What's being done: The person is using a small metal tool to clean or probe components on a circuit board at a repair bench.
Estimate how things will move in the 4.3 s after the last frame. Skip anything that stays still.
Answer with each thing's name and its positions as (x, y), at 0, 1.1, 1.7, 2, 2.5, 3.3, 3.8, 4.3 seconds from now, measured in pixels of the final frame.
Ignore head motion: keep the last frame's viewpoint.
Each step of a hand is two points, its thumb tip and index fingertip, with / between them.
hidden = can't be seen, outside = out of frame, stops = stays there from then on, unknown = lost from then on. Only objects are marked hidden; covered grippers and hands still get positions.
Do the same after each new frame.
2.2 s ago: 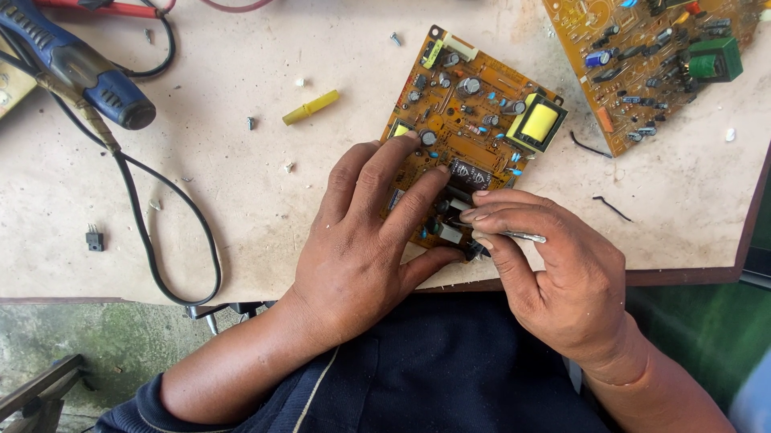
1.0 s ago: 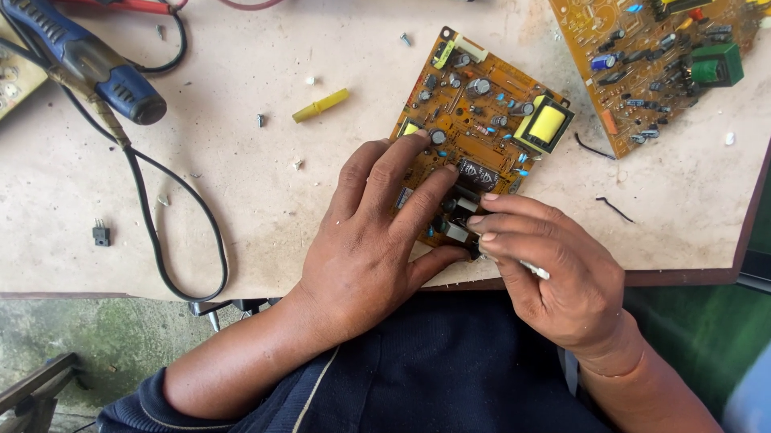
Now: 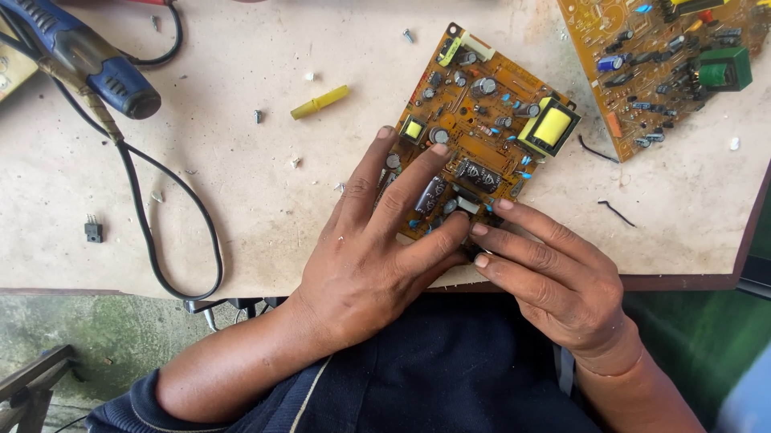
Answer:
right hand: (503, 272)/(481, 260) (509, 255)/(515, 261) (511, 265)/(506, 265) (514, 264)/(504, 266) (513, 253)/(499, 248) (503, 252)/(501, 253) (508, 246)/(507, 250) (504, 256)/(496, 254)

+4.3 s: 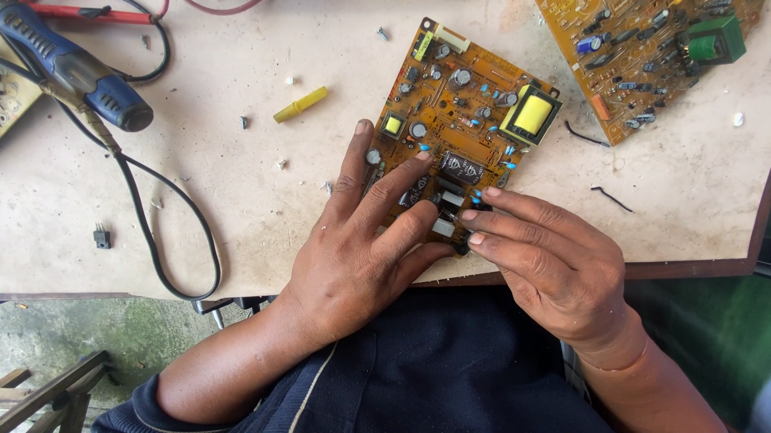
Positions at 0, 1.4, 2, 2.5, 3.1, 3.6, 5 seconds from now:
thin silver metal tool: hidden (477, 235) (506, 222) (533, 211) hidden hidden (500, 230)
left hand: (453, 246)/(426, 214) (452, 248)/(420, 211) (450, 242)/(422, 210) (455, 250)/(421, 210) (453, 249)/(419, 210) (452, 250)/(420, 213) (449, 252)/(403, 211)
right hand: (484, 244)/(475, 243) (479, 243)/(471, 239) (477, 246)/(444, 236) (507, 212)/(505, 207) (484, 248)/(468, 248) (481, 251)/(464, 246) (469, 234)/(454, 217)

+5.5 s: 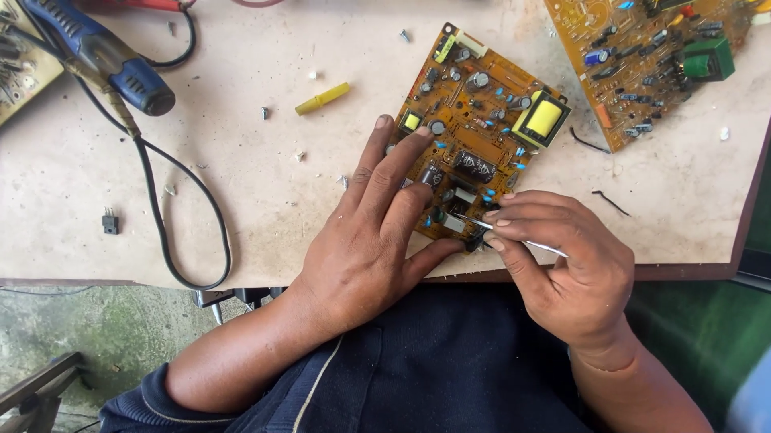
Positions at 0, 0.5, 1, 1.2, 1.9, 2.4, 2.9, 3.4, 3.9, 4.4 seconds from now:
thin silver metal tool: (516, 237) (514, 233) (505, 198) (500, 193) (500, 182) (496, 178) (497, 183) (529, 210) (516, 225) (512, 245)
right hand: (494, 231)/(501, 227) (488, 226)/(496, 223) (482, 205)/(522, 160) (483, 198)/(506, 154) (493, 183)/(495, 142) (490, 181)/(490, 160) (489, 188)/(493, 170) (522, 216)/(536, 208) (502, 224)/(525, 221) (497, 242)/(518, 248)

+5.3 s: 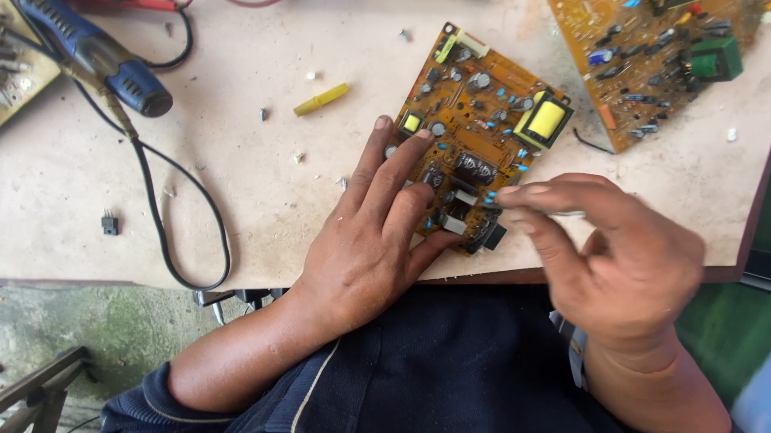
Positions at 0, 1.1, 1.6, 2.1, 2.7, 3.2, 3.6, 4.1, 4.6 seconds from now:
thin silver metal tool: (532, 212) (513, 212) (527, 216) (519, 219) (508, 227) (548, 208) (525, 212) (519, 222) (513, 221)
left hand: (463, 235)/(424, 198) (464, 233)/(425, 198) (463, 234)/(424, 201) (463, 234)/(427, 199) (462, 231)/(426, 199) (464, 236)/(442, 211) (466, 253)/(465, 222) (461, 262)/(460, 224) (460, 261)/(459, 224)
right hand: (510, 208)/(519, 198) (511, 211)/(527, 200) (524, 214)/(540, 210) (503, 218)/(525, 204) (495, 220)/(505, 219) (540, 209)/(563, 197) (513, 215)/(529, 192) (516, 223)/(518, 213) (508, 220)/(500, 209)

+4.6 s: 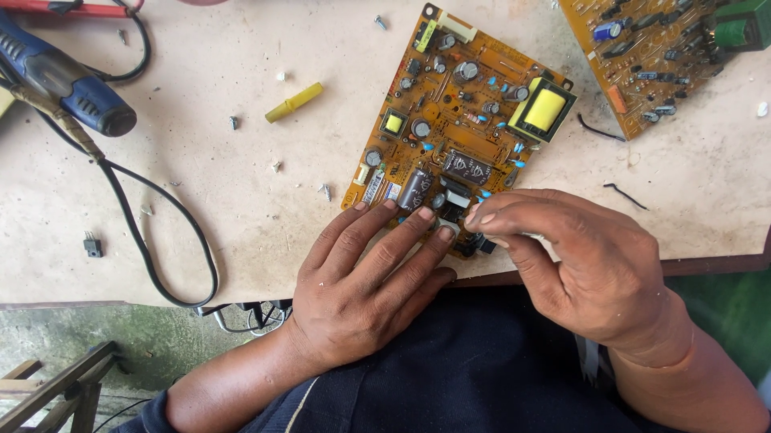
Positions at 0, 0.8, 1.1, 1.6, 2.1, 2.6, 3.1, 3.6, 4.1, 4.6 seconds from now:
thin silver metal tool: (504, 232) (517, 223) (518, 227) (521, 241) (522, 241) (520, 242) (514, 245) (502, 232) stops
right hand: (499, 231)/(489, 219) (512, 225)/(523, 216) (513, 232)/(524, 221) (499, 238)/(507, 235) (509, 237)/(514, 238) (507, 238)/(513, 238) (497, 242)/(496, 231) (491, 234)/(486, 218) (487, 235)/(480, 217) (487, 236)/(479, 216)

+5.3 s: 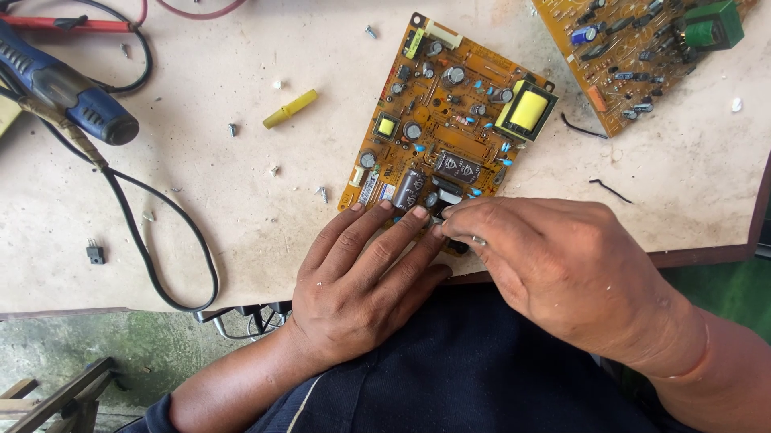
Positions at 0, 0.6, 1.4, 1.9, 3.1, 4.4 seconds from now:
thin silver metal tool: (470, 236) (504, 235) (490, 234) (515, 231) (485, 245) (508, 248)
right hand: (483, 234)/(450, 226) (481, 228)/(482, 224) (471, 229)/(475, 221) (489, 230)/(497, 225) (495, 254)/(470, 249) (487, 240)/(485, 240)

